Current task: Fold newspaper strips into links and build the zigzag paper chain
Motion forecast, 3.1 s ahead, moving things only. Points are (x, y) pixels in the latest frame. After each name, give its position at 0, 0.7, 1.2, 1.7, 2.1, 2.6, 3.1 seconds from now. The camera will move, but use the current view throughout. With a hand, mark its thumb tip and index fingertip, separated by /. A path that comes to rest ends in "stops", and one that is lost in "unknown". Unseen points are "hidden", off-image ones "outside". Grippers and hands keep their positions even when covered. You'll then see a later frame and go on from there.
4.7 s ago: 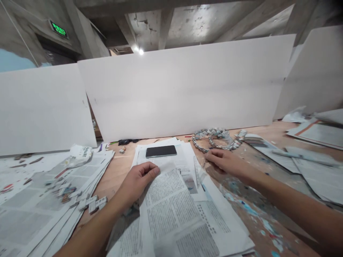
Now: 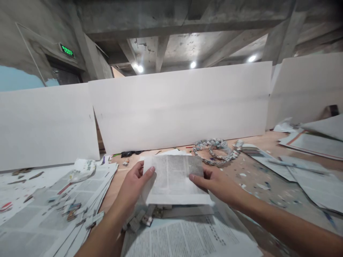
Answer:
printed newspaper sheet: (174, 180) (189, 218) (195, 222) (195, 229) (198, 230) (199, 231) (200, 233)
left hand: (155, 166)/(152, 162) (169, 185)/(170, 192) (171, 195)/(171, 201) (180, 193)/(180, 203) (177, 194)/(177, 202) (176, 201)/(178, 205) (180, 200)/(183, 203)
right hand: (188, 176)/(189, 181) (199, 199)/(199, 205) (202, 203)/(202, 208) (203, 210)/(206, 218) (205, 212)/(210, 218) (206, 213)/(213, 217) (208, 217)/(215, 219)

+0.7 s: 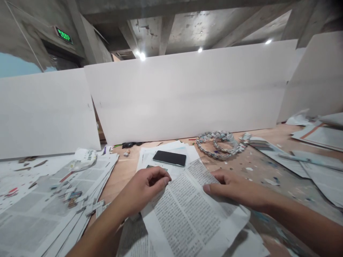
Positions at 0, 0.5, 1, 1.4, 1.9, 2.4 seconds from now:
printed newspaper sheet: (190, 213) (196, 217) (196, 224) (199, 225) (200, 225) (202, 228)
left hand: (169, 178)/(171, 185) (172, 188)/(171, 194) (181, 186)/(180, 197) (178, 187)/(178, 195) (176, 194)/(178, 198) (181, 193)/(184, 197)
right hand: (202, 194)/(201, 200) (205, 198)/(204, 202) (206, 205)/(208, 213) (207, 206)/(212, 213) (208, 207)/(216, 212) (211, 213)/(218, 215)

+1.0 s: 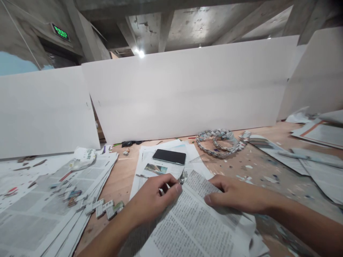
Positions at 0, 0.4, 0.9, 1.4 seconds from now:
printed newspaper sheet: (196, 221) (198, 222) (199, 223) (201, 225)
left hand: (180, 184)/(180, 195) (177, 186)/(177, 193) (176, 192)/(178, 196) (181, 191)/(184, 195)
right hand: (205, 203)/(208, 211) (207, 204)/(212, 211) (208, 205)/(215, 210) (210, 210)/(218, 212)

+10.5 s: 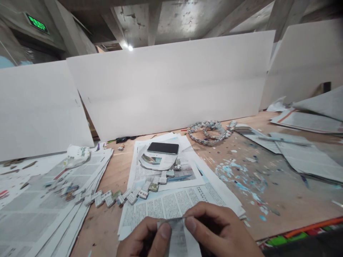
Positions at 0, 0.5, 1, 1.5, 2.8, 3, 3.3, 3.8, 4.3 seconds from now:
printed newspaper sheet: (181, 238) (178, 239) (193, 236) (212, 201) (201, 198) (201, 199) (200, 199) (194, 173) (201, 191)
right hand: (183, 219)/(182, 230) (183, 219)/(185, 232) (194, 202)/(197, 216) (194, 164)/(202, 170) (199, 167)/(202, 173) (198, 166)/(202, 172) (198, 167)/(200, 172) (200, 152)/(198, 158) (194, 165)/(195, 163)

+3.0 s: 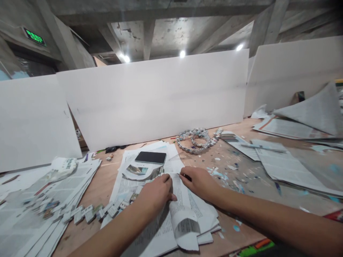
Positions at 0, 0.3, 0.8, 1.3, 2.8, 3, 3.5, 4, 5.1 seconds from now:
printed newspaper sheet: (183, 211) (182, 211) (176, 184) (184, 203) (182, 202) (182, 201) (183, 203) (182, 204) (178, 212)
left hand: (173, 195)/(173, 186) (173, 207)/(173, 189) (172, 187)/(166, 169) (177, 198)/(179, 183) (172, 196)/(171, 179) (170, 212)/(171, 184) outside/(173, 229) (174, 243)/outside (154, 194)/(156, 204)
right hand: (182, 177)/(185, 183) (182, 177)/(184, 182) (182, 162)/(181, 168) (179, 175)/(180, 172) (180, 177)/(181, 173) (179, 176)/(181, 173) (179, 177)/(180, 173) (178, 175)/(179, 172) (180, 179)/(172, 170)

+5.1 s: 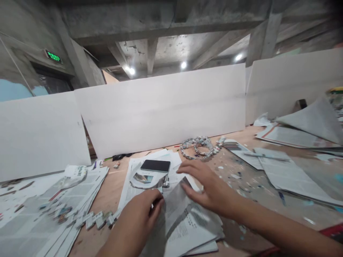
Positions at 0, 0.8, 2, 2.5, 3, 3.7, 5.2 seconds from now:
printed newspaper sheet: (183, 218) (174, 231) (192, 234) (166, 230) (164, 228) (164, 232) (159, 234)
left hand: (161, 200)/(163, 209) (145, 216)/(152, 223) unknown
right hand: (184, 186)/(177, 177) (196, 181)/(191, 179) (194, 209)/(192, 214) (187, 224)/(187, 216) (187, 218)/(192, 236) (187, 222)/(196, 241) (187, 226)/(185, 200)

